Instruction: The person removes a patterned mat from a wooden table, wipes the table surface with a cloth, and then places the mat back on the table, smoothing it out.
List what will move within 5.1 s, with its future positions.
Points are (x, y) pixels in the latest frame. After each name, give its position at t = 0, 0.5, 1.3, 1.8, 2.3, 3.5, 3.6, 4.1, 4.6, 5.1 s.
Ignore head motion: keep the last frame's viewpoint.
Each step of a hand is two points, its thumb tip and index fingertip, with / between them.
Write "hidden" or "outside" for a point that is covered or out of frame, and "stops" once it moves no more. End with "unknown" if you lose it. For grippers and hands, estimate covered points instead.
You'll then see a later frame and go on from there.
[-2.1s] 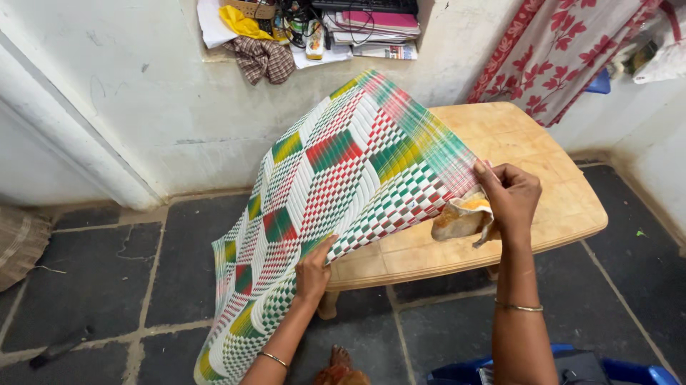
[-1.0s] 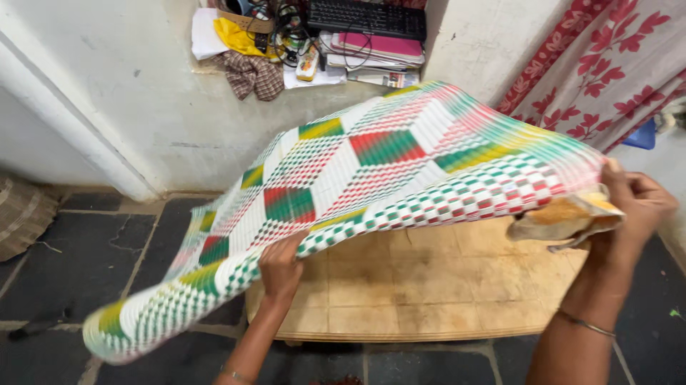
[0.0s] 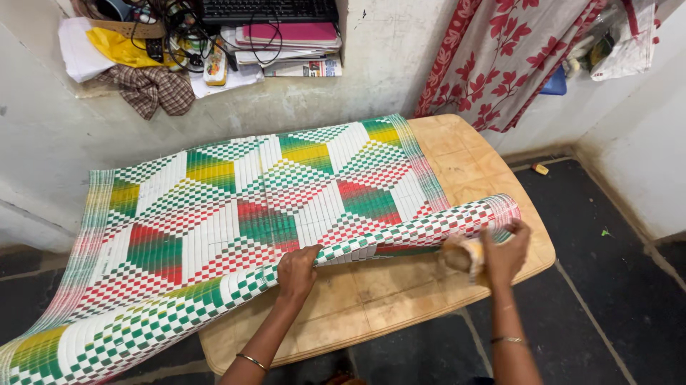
patterned woven mat: (268, 219) (274, 225) (324, 206) (344, 205) (344, 190) (312, 214) (306, 212) (305, 233) (292, 232) (312, 226)
yellow-orange wiping cloth: (464, 257) (418, 284) (469, 262) (455, 285) (408, 283) (299, 316) (300, 322) (281, 358) (278, 357) (295, 322)
left hand: (308, 264)/(319, 247) (318, 288)/(327, 267) (267, 305)/(271, 264) (300, 298)/(307, 271) (243, 278)/(199, 267) (136, 283)/(135, 289) (120, 267)/(127, 271) (104, 325)/(107, 307) (107, 292)/(122, 289) (124, 296)/(140, 296)
right hand: (480, 229)/(511, 221) (409, 259)/(407, 247) (479, 243)/(475, 228) (472, 262)/(505, 252) (421, 256)/(445, 235) (312, 285)/(322, 272) (316, 290)/(323, 287) (292, 318)/(324, 291) (278, 328)/(312, 286) (328, 291)/(329, 284)

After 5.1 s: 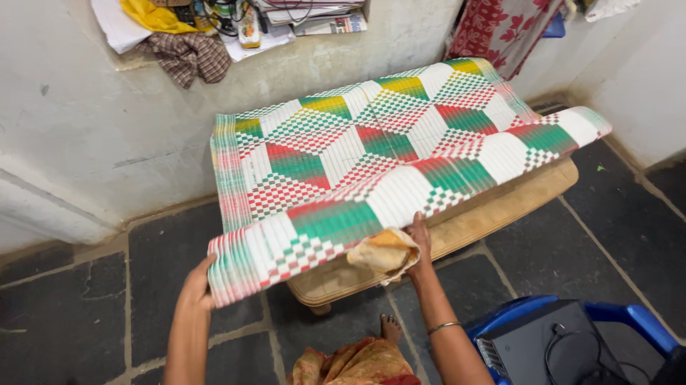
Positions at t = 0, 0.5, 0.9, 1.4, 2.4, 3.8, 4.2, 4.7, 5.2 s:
patterned woven mat: (386, 166) (388, 188) (393, 179) (389, 179) (384, 180) (405, 182) (393, 180) stops
yellow-orange wiping cloth: (384, 253) (447, 276) (461, 287) (461, 287) (479, 255) (450, 214) (449, 213) (380, 244) (425, 206)
left hand: (215, 256)/(228, 256) (236, 278)/(248, 282) (257, 275)/(260, 279) (340, 281)/(311, 251) (365, 305)/(357, 262) (358, 299)/(335, 265) (361, 298)/(335, 263) (361, 297)/(336, 262) (376, 270)/(337, 248)
right hand: (414, 218)/(405, 217) (482, 243)/(490, 252) (481, 255)/(483, 263) (478, 255)/(480, 262) (487, 227)/(497, 227) (432, 225)/(438, 202) (434, 221)/(434, 202) (382, 254)/(368, 245) (433, 215)/(418, 204)

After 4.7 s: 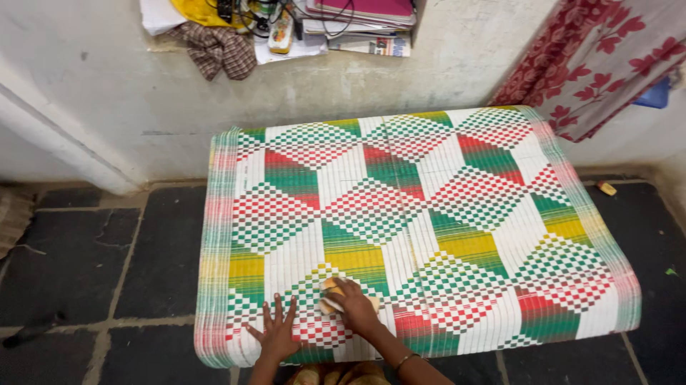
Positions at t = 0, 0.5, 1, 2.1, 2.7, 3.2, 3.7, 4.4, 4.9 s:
yellow-orange wiping cloth: (341, 297) (407, 268) (387, 249) (384, 248) (493, 212) (393, 187) (490, 167) (392, 165) (435, 132)
left hand: (308, 345)/(293, 299) (332, 322)/(300, 284) (328, 324)/(297, 281) (346, 261)/(339, 236) (371, 214)/(355, 196) stops
right hand: (340, 309)/(327, 295) (414, 281)/(400, 263) (386, 260)/(381, 242) (370, 259)/(364, 243) (488, 222)/(484, 200) (379, 200)/(378, 187) (475, 173)/(479, 160) (393, 173)/(381, 162) (431, 138)/(425, 125)

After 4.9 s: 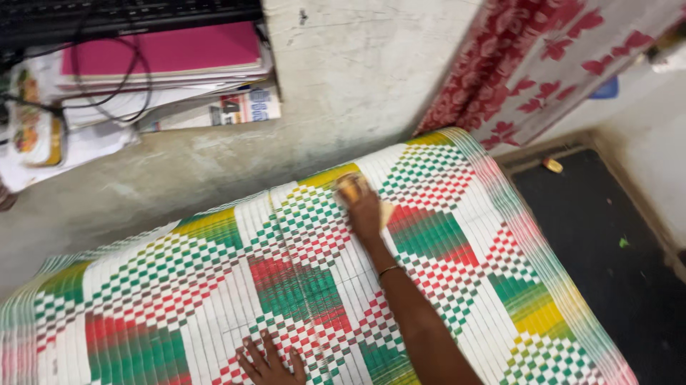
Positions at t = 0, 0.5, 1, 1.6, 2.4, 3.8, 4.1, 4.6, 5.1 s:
yellow-orange wiping cloth: (357, 195) (488, 224) (529, 285) (565, 344) (441, 281) outside outside outside outside
left hand: (290, 348)/(265, 333) (291, 347)/(265, 332) (285, 348)/(261, 333) (286, 348)/(260, 333) (293, 355)/(265, 340) outside outside outside outside
right hand: (354, 204)/(341, 188) (470, 227)/(476, 208) (509, 286)/(522, 266) (543, 333)/(558, 320) (415, 285)/(422, 263) outside outside outside outside

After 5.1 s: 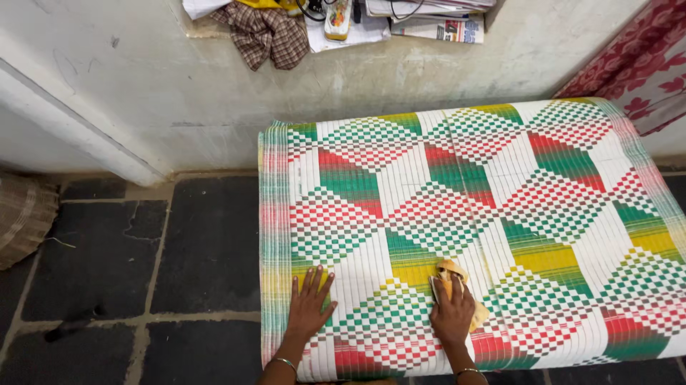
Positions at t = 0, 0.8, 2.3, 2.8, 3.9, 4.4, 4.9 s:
patterned woven mat: (474, 230) (474, 230) (427, 216) (430, 218) (439, 220) stops
yellow-orange wiping cloth: (456, 287) (374, 300) (333, 287) (315, 272) (334, 262) (335, 257) (300, 250)
left hand: (336, 302)/(331, 274) (276, 296)/(280, 266) (260, 160)/(273, 157) (270, 162)/(284, 171) (285, 151)/(298, 158) (291, 185)/(295, 187) (289, 218)/(292, 219)
right hand: (438, 303)/(436, 279) (351, 300)/(364, 281) (321, 270)/(344, 266) (305, 254)/(325, 254) (322, 242)/(342, 244) (320, 237)/(338, 237) (252, 239)/(294, 231)

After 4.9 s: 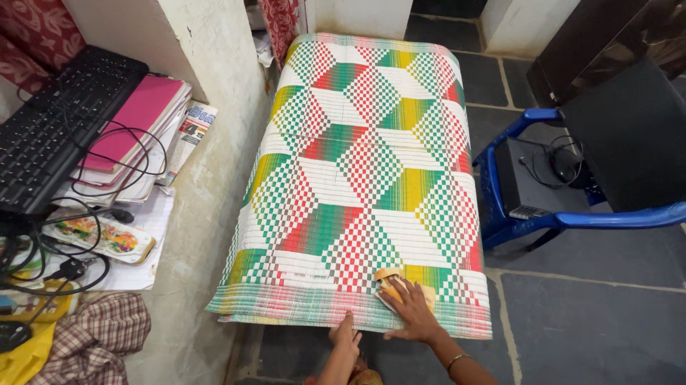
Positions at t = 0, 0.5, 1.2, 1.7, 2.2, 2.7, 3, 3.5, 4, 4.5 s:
patterned woven mat: (364, 176) (361, 179) (353, 182) (359, 181) (358, 169) (352, 171) (355, 172) (348, 174) (346, 164) (346, 168)
yellow-orange wiping cloth: (399, 287) (404, 305) (414, 304) (411, 315) (412, 292) (414, 301) (418, 303) (415, 310) (414, 297) (395, 264)
left hand: (351, 306)/(347, 306) (353, 308)/(351, 312) (288, 308)/(284, 305) (285, 309)/(279, 303) (289, 282)/(284, 276) (297, 295)/(296, 297) (300, 295)/(298, 295) (297, 299)/(294, 295) (288, 293)/(246, 301) (290, 275)/(267, 254)
right hand: (383, 338)/(379, 293) (407, 327)/(389, 309) (418, 322)/(404, 305) (415, 331)/(402, 315) (415, 306)/(405, 292) (417, 320)/(404, 301) (419, 318)/(407, 298) (415, 331)/(403, 307) (413, 313)/(406, 291) (390, 283)/(393, 259)

